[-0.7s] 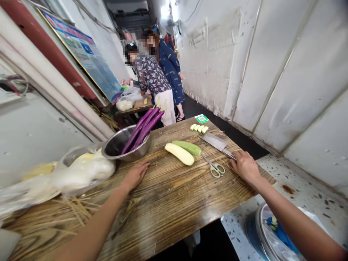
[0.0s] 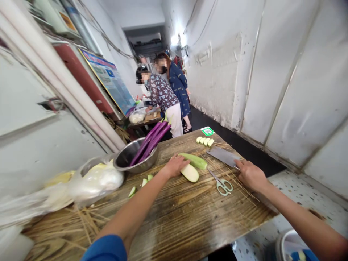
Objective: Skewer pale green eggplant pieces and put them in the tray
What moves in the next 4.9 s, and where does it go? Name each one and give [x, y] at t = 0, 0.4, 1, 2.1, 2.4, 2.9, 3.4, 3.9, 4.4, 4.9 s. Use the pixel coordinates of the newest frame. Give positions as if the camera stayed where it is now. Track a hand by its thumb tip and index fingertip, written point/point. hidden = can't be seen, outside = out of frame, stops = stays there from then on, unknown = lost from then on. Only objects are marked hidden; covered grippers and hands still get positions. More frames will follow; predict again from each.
steel cleaver: [226, 157] [241, 174] [198, 187] [196, 208] [182, 184] [172, 174] [174, 173] [174, 174] [175, 175] [175, 180]
pale green eggplant half: [187, 170] [183, 184] [153, 197] [155, 213] [156, 211] [158, 202] [161, 197] [161, 194] [162, 192] [163, 190]
left hand: [181, 171]/[188, 162] [176, 193]/[176, 179] [154, 200]/[155, 188] [157, 205]/[162, 200] [167, 198]/[174, 191] [165, 200]/[174, 197] [166, 199]/[173, 198] [168, 198]/[172, 196] [168, 197]/[172, 194] [168, 196]/[173, 192]
right hand: [243, 172]/[236, 164] [255, 191]/[249, 179] [211, 212]/[212, 210] [219, 226]/[222, 231] [205, 201]/[203, 200] [194, 198]/[187, 193] [192, 197]/[187, 194] [193, 198]/[188, 193] [193, 199]/[188, 195] [194, 202]/[191, 202]

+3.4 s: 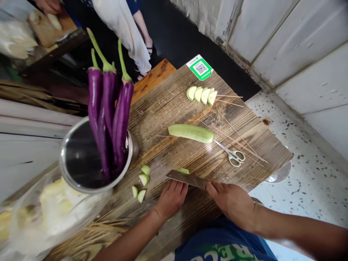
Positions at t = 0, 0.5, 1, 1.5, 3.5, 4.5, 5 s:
steel cleaver: [188, 179] [188, 179] [188, 178] [188, 178] [193, 186] [191, 182] [193, 182]
right hand: [217, 193]/[209, 189] [218, 192]/[208, 186] [217, 192]/[209, 187] [215, 188]/[211, 187] [224, 200]/[214, 194] [218, 193]/[213, 193] [217, 192]/[212, 192]

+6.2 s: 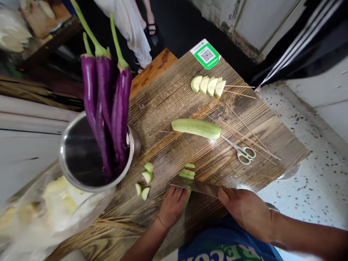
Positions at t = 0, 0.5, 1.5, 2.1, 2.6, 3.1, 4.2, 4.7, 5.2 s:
steel cleaver: [196, 186] [195, 186] [196, 191] [196, 185] [196, 194] [197, 185] [197, 184] [195, 200] [193, 196]
pale green eggplant half: [184, 199] [185, 199] [183, 203] [185, 199] [183, 205] [184, 201] [183, 200] [179, 208] [178, 208]
left hand: [185, 196]/[190, 189] [185, 197]/[190, 188] [184, 197]/[189, 192] [184, 197]/[188, 189] [184, 199]/[188, 193] [182, 200]/[187, 191] [182, 201]/[186, 193] [182, 204]/[186, 198] [182, 205]/[187, 196]
right hand: [231, 201]/[220, 197] [229, 200]/[221, 200] [231, 208]/[223, 207] [228, 202]/[220, 201] [232, 211]/[224, 211] [225, 201]/[218, 200] [223, 199]/[220, 200] [227, 218]/[221, 219] [222, 208]/[216, 207]

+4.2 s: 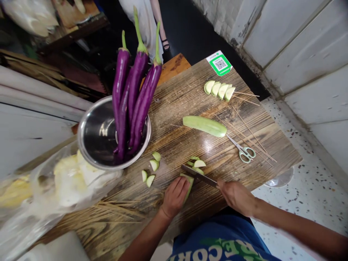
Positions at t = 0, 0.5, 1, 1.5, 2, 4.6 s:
steel cleaver: [200, 176] [198, 189] [195, 187] [197, 192] [195, 189] [197, 193]
pale green eggplant half: [186, 188] [182, 195] [182, 195] [181, 199] [182, 198] [176, 205]
left hand: [186, 190]/[190, 183] [185, 193]/[190, 188] [185, 193]/[190, 185] [183, 196]/[189, 189] [185, 195]/[189, 188] [178, 180]/[182, 182]
right hand: [224, 191]/[220, 191] [227, 206]/[222, 207] [222, 199]/[216, 198] [227, 207]/[220, 208] [222, 202]/[216, 202] [221, 203]/[217, 204]

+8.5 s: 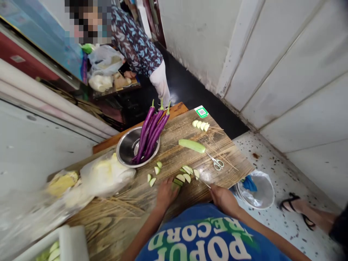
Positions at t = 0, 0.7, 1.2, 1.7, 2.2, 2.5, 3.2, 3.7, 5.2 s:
steel cleaver: [194, 185] [204, 176] [203, 176] [202, 176] [201, 176] [201, 175] [202, 175] [191, 182] [185, 188]
pale green eggplant half: [174, 190] [177, 186] [177, 182] [176, 182] [175, 184] [175, 184] [176, 183] [173, 191] [173, 188]
left hand: [177, 188]/[174, 178] [181, 181]/[178, 171] [182, 177]/[178, 166] [182, 177]/[177, 172] [182, 179]/[178, 176] [182, 180]/[179, 177] [182, 178]/[183, 177] [173, 192]/[175, 189] [174, 192]/[176, 190]

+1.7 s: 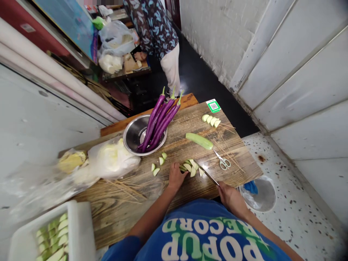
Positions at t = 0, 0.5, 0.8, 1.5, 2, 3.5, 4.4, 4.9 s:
steel cleaver: [208, 174] [207, 174] [207, 173] [208, 172] [196, 177] [189, 183] [183, 185] [184, 185]
pale green eggplant half: [180, 175] [180, 177] [180, 176] [180, 175] [177, 184] [177, 183] [173, 185] [174, 184]
left hand: [186, 171]/[181, 165] [186, 173]/[182, 169] [186, 174]/[183, 170] [186, 171]/[187, 170] [176, 184]/[178, 181] [177, 184]/[179, 183] [175, 188]/[178, 187] [175, 187]/[179, 185]
right hand: [219, 186]/[218, 190] [218, 186]/[217, 189] [218, 186]/[217, 189] [219, 186]/[218, 188] [206, 187]/[206, 186] [206, 192]/[200, 189] [202, 196]/[196, 193] [201, 195]/[197, 195]

